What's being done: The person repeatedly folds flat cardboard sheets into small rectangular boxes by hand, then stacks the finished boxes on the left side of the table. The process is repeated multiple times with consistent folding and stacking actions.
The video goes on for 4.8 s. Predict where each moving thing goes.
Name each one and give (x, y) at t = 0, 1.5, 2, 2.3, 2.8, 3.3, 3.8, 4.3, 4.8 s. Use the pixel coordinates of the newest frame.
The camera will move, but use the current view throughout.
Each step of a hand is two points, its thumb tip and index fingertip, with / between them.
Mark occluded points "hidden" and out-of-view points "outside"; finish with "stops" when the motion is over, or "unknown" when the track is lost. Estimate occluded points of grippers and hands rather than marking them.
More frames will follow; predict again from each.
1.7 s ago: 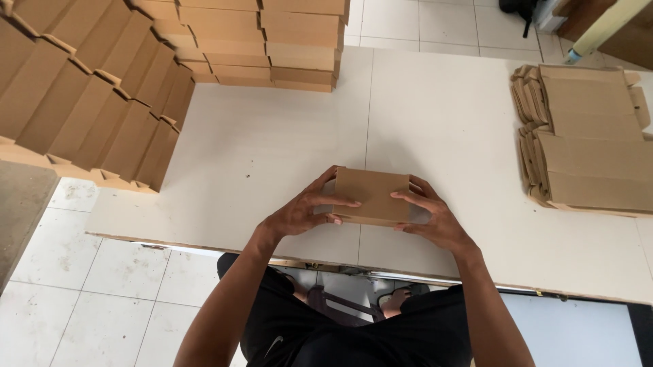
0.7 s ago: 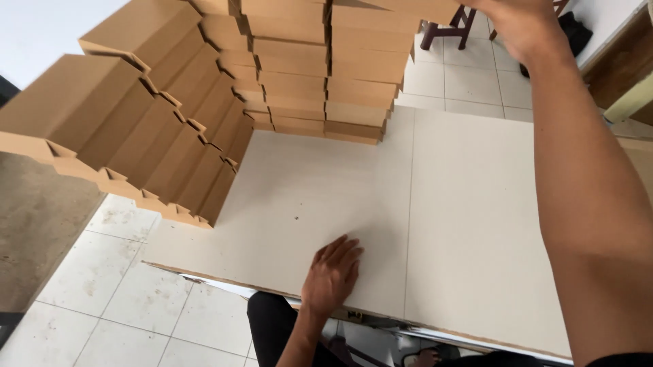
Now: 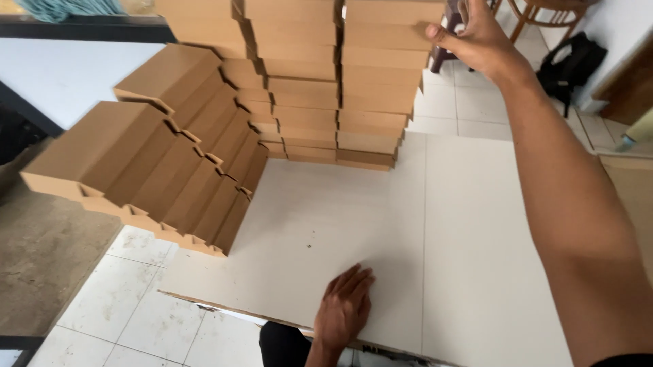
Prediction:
flat cardboard box blank: hidden outside (593, 268) (464, 275) (441, 274) (444, 265) stops
left hand: (363, 291)/(374, 277) (368, 297)/(378, 280) (367, 294)/(377, 281) (364, 291)/(374, 278) (419, 356)/(428, 332) (409, 300)/(418, 282) (408, 300)/(414, 279) (409, 302)/(416, 278) (412, 304)/(426, 286)
right hand: (427, 26)/outside outside (591, 294)/(556, 276) (461, 327)/(463, 303) (451, 364)/(443, 334) (423, 311)/(423, 286) (535, 343)/(534, 329) outside (469, 314)/(478, 285)

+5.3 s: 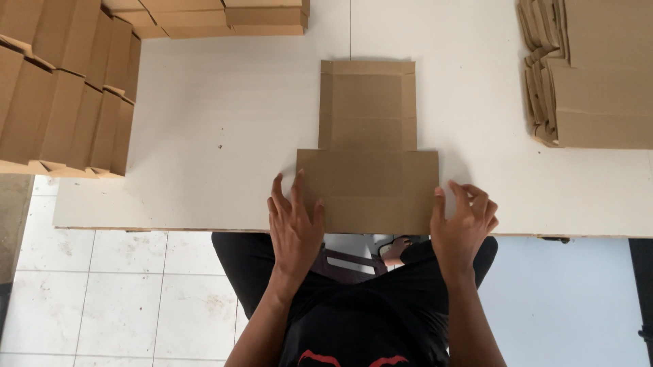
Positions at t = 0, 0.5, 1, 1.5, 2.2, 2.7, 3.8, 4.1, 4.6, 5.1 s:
flat cardboard box blank: (367, 149) (366, 144) (362, 143) (362, 146) (354, 149) (356, 143) (353, 139) (357, 139) (356, 150) (356, 147)
left hand: (318, 203)/(301, 172) (352, 194)/(354, 164) (363, 208)/(366, 200) (336, 235)/(334, 202) (340, 210)/(347, 183) (311, 187)/(315, 168) (316, 222)/(309, 201) (353, 229)/(354, 201) (360, 251)/(369, 248) (320, 177)/(310, 166)
right hand: (440, 192)/(449, 188) (378, 189)/(380, 172) (379, 211)/(377, 219) (383, 232)/(381, 200) (373, 219)/(365, 191) (415, 190)/(411, 171) (380, 211)/(394, 197) (368, 230)/(363, 204) (372, 244)/(362, 244) (400, 173)/(410, 166)

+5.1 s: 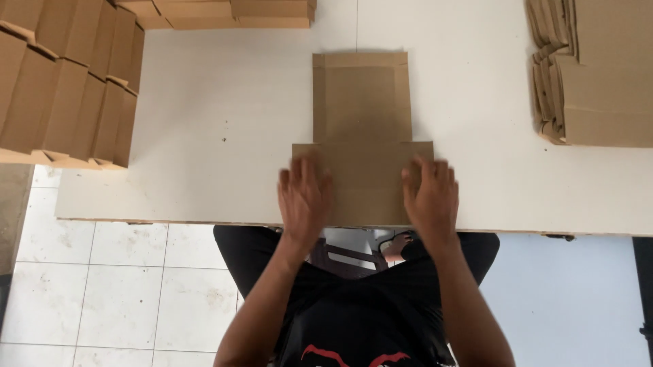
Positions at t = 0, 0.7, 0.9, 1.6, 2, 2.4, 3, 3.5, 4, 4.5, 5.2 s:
flat cardboard box blank: (362, 142) (366, 143) (366, 145) (366, 147) (366, 144) (367, 146) (365, 143) (365, 152) (368, 150) (366, 158) (365, 156)
left hand: (326, 172)/(315, 161) (362, 158)/(365, 149) (355, 151)/(360, 133) (364, 120)/(356, 106) (339, 94)/(324, 74) (349, 83)/(348, 60) (362, 76)/(363, 53) (341, 98)/(343, 77) (297, 175)/(288, 158) (317, 211)/(300, 179) (330, 204)/(330, 180)
right hand: (406, 169)/(416, 162) (363, 158)/(364, 157) (370, 150)/(372, 144) (369, 117)/(372, 111) (402, 89)/(410, 74) (380, 79)/(386, 64) (376, 74)/(396, 36) (391, 103)/(392, 86) (425, 175)/(446, 161) (407, 208)/(426, 184) (349, 286)/(336, 262)

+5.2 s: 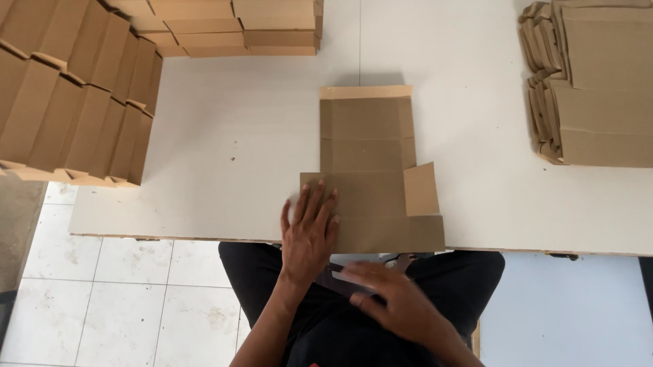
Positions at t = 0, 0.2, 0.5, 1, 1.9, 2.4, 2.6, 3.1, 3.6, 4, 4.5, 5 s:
flat cardboard box blank: (368, 171) (350, 168) (338, 186) (349, 181) (343, 185) (344, 189) (341, 188) (344, 186) (357, 173) (356, 172) (360, 174) (362, 177)
left hand: (335, 217)/(335, 193) (340, 223)/(336, 201) (360, 221)/(362, 201) (372, 220)/(375, 196) (367, 218)/(372, 193) (363, 219)/(369, 192) (366, 220)/(369, 190) (365, 215)/(352, 178) (356, 152)/(349, 123) (314, 161)/(307, 141) (298, 158)/(294, 146) (278, 170)/(283, 154)
right hand: (353, 298)/(340, 274) (453, 226)/(459, 211) (417, 162)/(423, 139) (397, 123)/(414, 102) (420, 176)/(427, 169) (363, 138)/(366, 112) (368, 167)/(368, 166) (390, 188)/(398, 196) (372, 160)/(368, 135) (372, 159)/(370, 136) (375, 161)/(373, 138) (378, 160)/(377, 138)

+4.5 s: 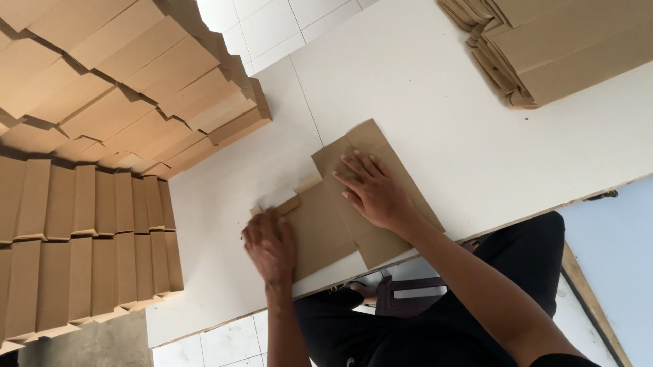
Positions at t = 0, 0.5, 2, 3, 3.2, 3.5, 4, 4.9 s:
flat cardboard box blank: (339, 209) (339, 213) (317, 221) (313, 229) (315, 223) (324, 223) (327, 224) (351, 218)
left hand: (280, 220)/(274, 211) (264, 240)/(263, 224) (353, 214)/(357, 187) (357, 219)/(329, 205) (340, 229)/(320, 204) (343, 233)/(332, 204) (316, 234)/(305, 222) (329, 240)/(308, 217)
right hand: (345, 193)/(335, 174) (345, 192)/(335, 174) (379, 163)/(378, 148) (348, 203)/(343, 198) (358, 192)/(359, 185) (322, 187)/(328, 172) (378, 208)/(367, 198) (309, 195)/(304, 179)

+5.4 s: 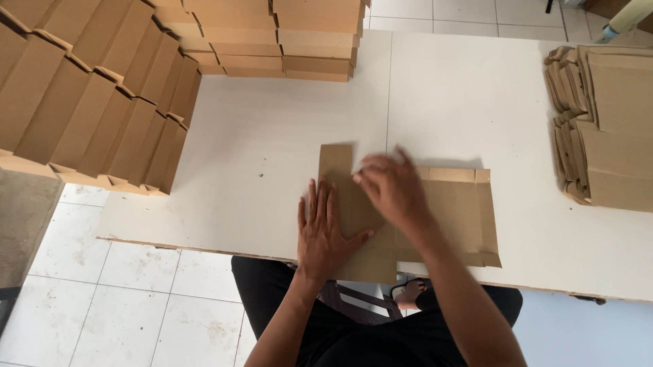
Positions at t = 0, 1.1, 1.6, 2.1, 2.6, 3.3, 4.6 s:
flat cardboard box blank: (400, 214) (401, 220) (402, 217) (404, 219) (399, 223) (417, 222) (389, 213)
left hand: (372, 233)/(338, 187) (344, 222)/(334, 200) (340, 223)/(319, 213) (347, 221)/(324, 213) (336, 215)/(316, 199) (384, 234)/(390, 219) (326, 245)/(320, 221)
right hand: (358, 181)/(361, 176) (326, 175)/(329, 151) (316, 192)/(315, 187) (353, 215)/(355, 214) (398, 228)/(399, 201) (416, 228)/(421, 200) (395, 225)/(402, 195)

